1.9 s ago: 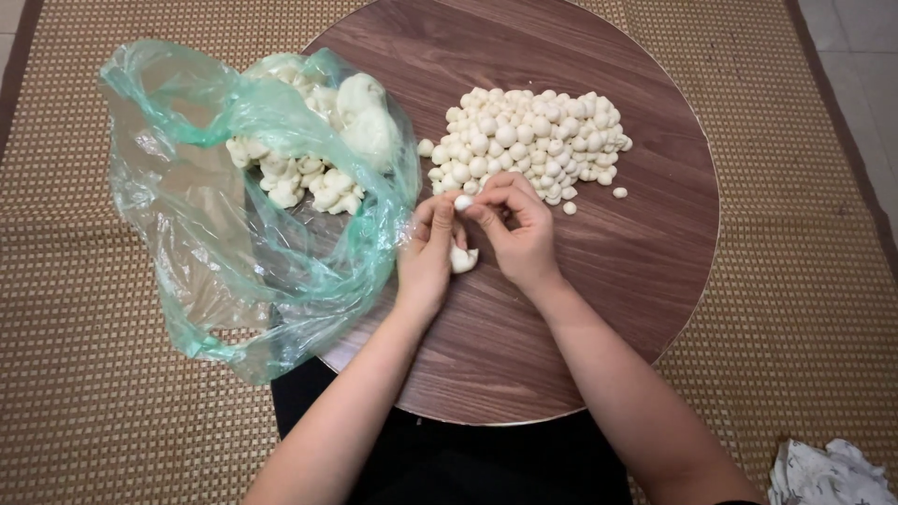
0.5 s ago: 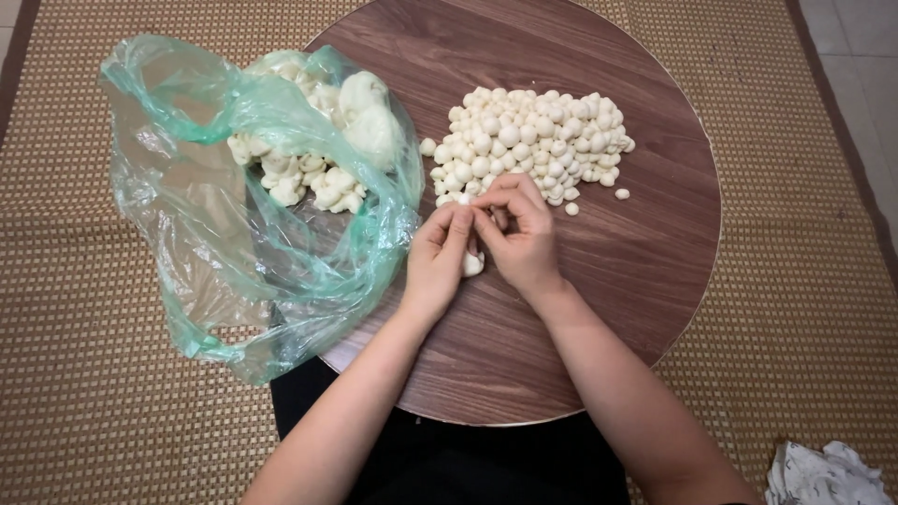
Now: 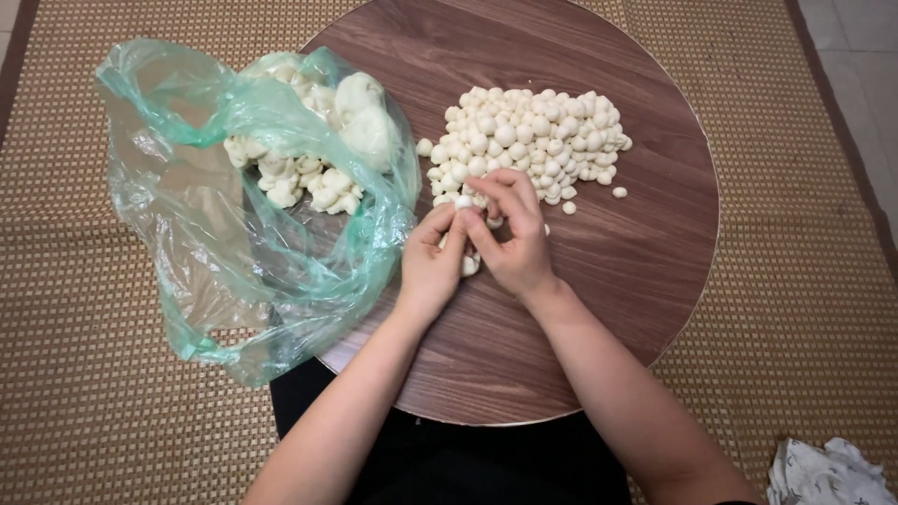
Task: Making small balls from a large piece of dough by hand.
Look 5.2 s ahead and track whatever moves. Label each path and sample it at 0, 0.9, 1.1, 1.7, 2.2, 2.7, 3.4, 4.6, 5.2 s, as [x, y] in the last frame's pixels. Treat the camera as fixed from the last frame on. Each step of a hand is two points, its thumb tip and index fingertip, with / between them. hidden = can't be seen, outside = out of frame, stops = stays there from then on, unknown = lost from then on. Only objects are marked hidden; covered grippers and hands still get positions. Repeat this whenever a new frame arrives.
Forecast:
palm-sized lump of white dough: [469, 262] [459, 256] [456, 254] [451, 249] [476, 234] [479, 239] [466, 241] [471, 256] [454, 248]
small white dough ball: [464, 203] [462, 218] [508, 162] hidden hidden hidden hidden hidden hidden
left hand: [469, 216]/[480, 215] [444, 205]/[459, 209] [431, 199]/[461, 193] [418, 200]/[454, 192] [483, 232]/[482, 191] [489, 225]/[505, 220] [456, 207]/[476, 198] [464, 212]/[485, 226] [463, 215]/[456, 200]
right hand: [467, 211]/[473, 182] [462, 224]/[461, 203] [503, 169]/[503, 169] [538, 151]/[537, 132] [473, 262]/[480, 219] [493, 235]/[498, 221] [542, 187]/[536, 172] [478, 230]/[492, 227] [489, 214]/[483, 210]

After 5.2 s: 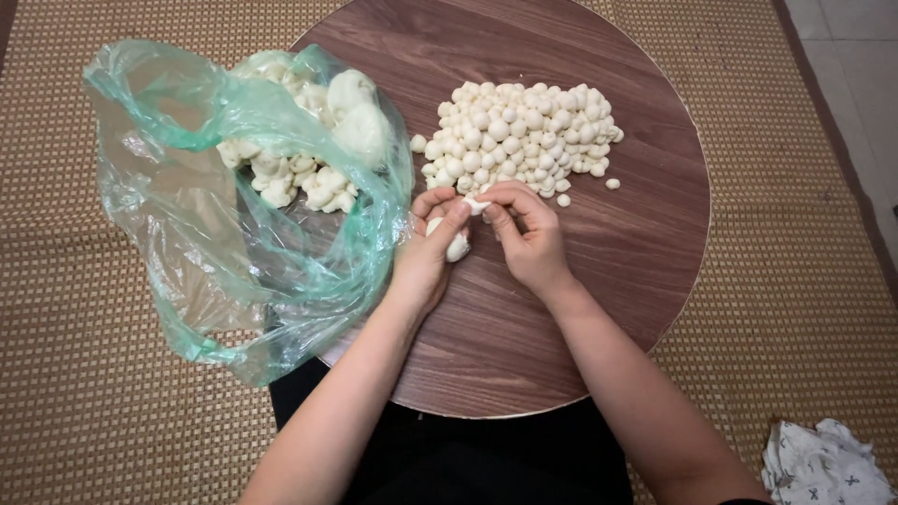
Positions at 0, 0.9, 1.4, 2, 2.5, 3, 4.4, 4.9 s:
left hand: [461, 208]/[453, 193] [465, 207]/[464, 201] [470, 210]/[468, 192] [463, 207]/[476, 210] [465, 207]/[473, 194] [455, 203]/[453, 182] [457, 205]/[463, 193] [455, 206]/[465, 176]

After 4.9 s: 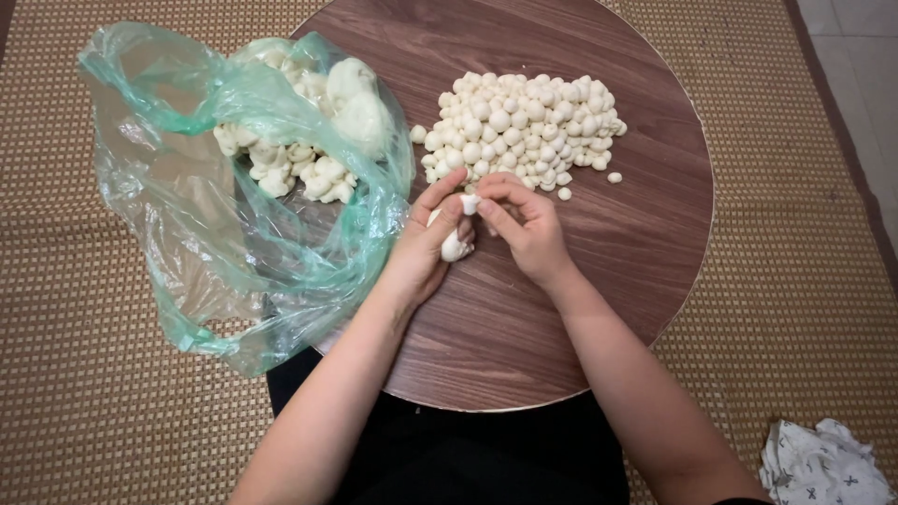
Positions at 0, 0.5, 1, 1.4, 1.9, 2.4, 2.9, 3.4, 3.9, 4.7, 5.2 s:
small white dough ball: [469, 203] [471, 196] [468, 193] [471, 203] [467, 190] [470, 192] [475, 194] [465, 191] [469, 194] [471, 200] [507, 196]
left hand: [455, 201]/[466, 172] [452, 195]/[474, 188] [456, 199]/[460, 188] [456, 199]/[458, 186] [466, 203]/[461, 183] [465, 202]/[468, 190] [463, 206]/[478, 213] [465, 202]/[476, 201] [468, 208]/[479, 202] [461, 204]/[481, 208] [452, 204]/[487, 209]
right hand: [484, 204]/[478, 201] [479, 203]/[473, 196] [476, 202]/[467, 187] [476, 205]/[472, 188] [482, 200]/[478, 195] [479, 201]/[477, 196] [476, 207]/[492, 200] [477, 208]/[478, 200] [477, 207]/[478, 182] [467, 210]/[466, 189] [508, 186]/[505, 210]

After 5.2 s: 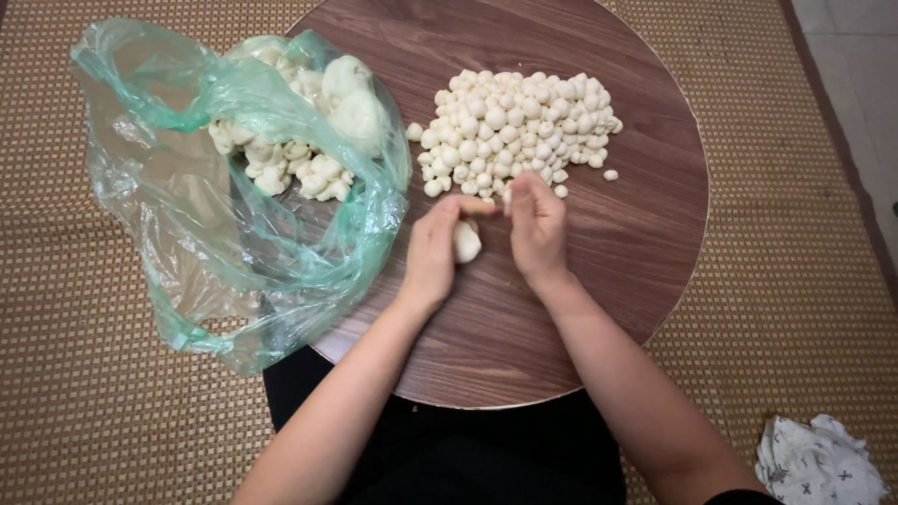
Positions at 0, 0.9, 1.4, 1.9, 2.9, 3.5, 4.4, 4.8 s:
palm-sized lump of white dough: [464, 241] [455, 226] [458, 228] [478, 222] [456, 258] [462, 259] [456, 248] [461, 249]
small white dough ball: hidden hidden hidden hidden [482, 230] [486, 228] [478, 211] [482, 209]
left hand: [451, 204]/[487, 210] [433, 206]/[456, 176] [443, 202]/[458, 173] [483, 217]/[492, 200] [468, 218]/[480, 220] [473, 216]/[483, 217] [465, 209]/[476, 200] [468, 211]/[477, 212]
right hand: [508, 186]/[505, 210] [525, 165]/[532, 145] [457, 244]/[457, 205] [493, 198]/[502, 196] [469, 237]/[491, 213] [469, 245]/[490, 234] [477, 228]/[488, 219] [484, 224]/[489, 217]

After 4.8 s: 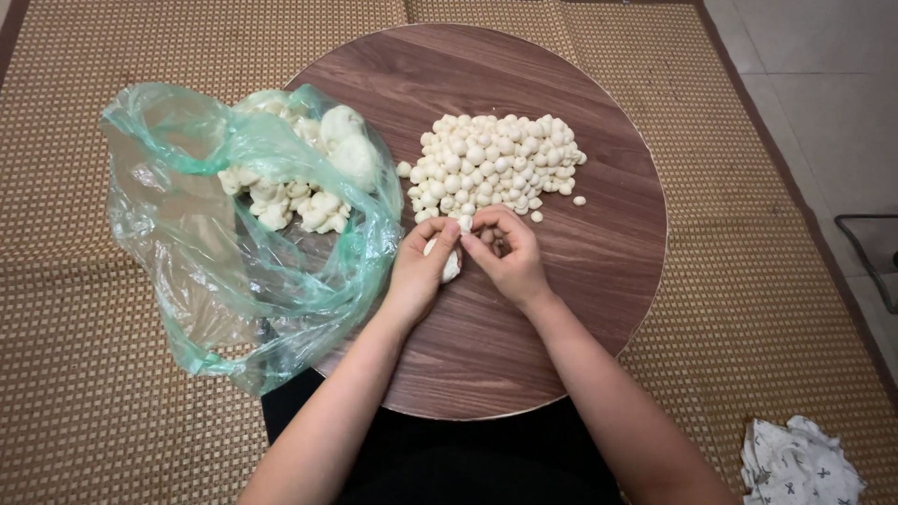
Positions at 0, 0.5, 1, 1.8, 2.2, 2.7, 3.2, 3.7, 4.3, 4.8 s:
palm-sized lump of white dough: [448, 262] [445, 260] [441, 254] [444, 263] [442, 260] [439, 264] [441, 259] [439, 257] [438, 263] [427, 250]
left hand: [452, 227]/[460, 228] [455, 231]/[457, 224] [455, 233]/[453, 221] [452, 224]/[461, 227] [452, 229]/[452, 218] [446, 228]/[451, 213] [445, 223]/[460, 222] [450, 228]/[453, 217] [446, 226]/[451, 223] [454, 233]/[450, 212]

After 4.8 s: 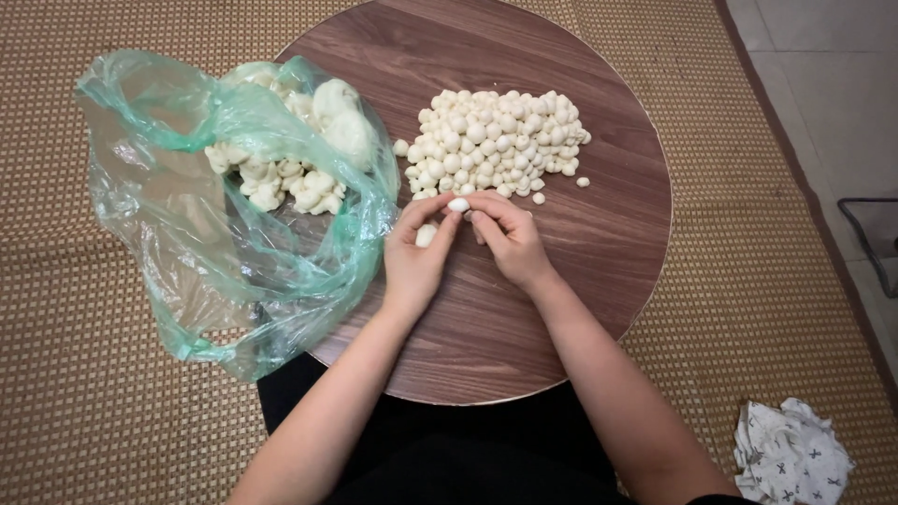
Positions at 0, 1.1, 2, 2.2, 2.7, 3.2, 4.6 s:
palm-sized lump of white dough: [427, 236] [433, 242] [442, 247] [445, 248] [440, 244] [433, 236] [440, 217]
left hand: [455, 218]/[451, 196] [452, 216]/[459, 221] [454, 219]/[460, 211] [460, 221]/[470, 220] [456, 221]/[459, 195] [458, 218]/[458, 211] [426, 225]/[423, 177]
right hand: [473, 217]/[460, 204] [464, 223]/[470, 207] [478, 217]/[469, 217] [485, 212]/[480, 216] [466, 216]/[461, 200] [469, 221]/[460, 201] [438, 245]/[446, 191]

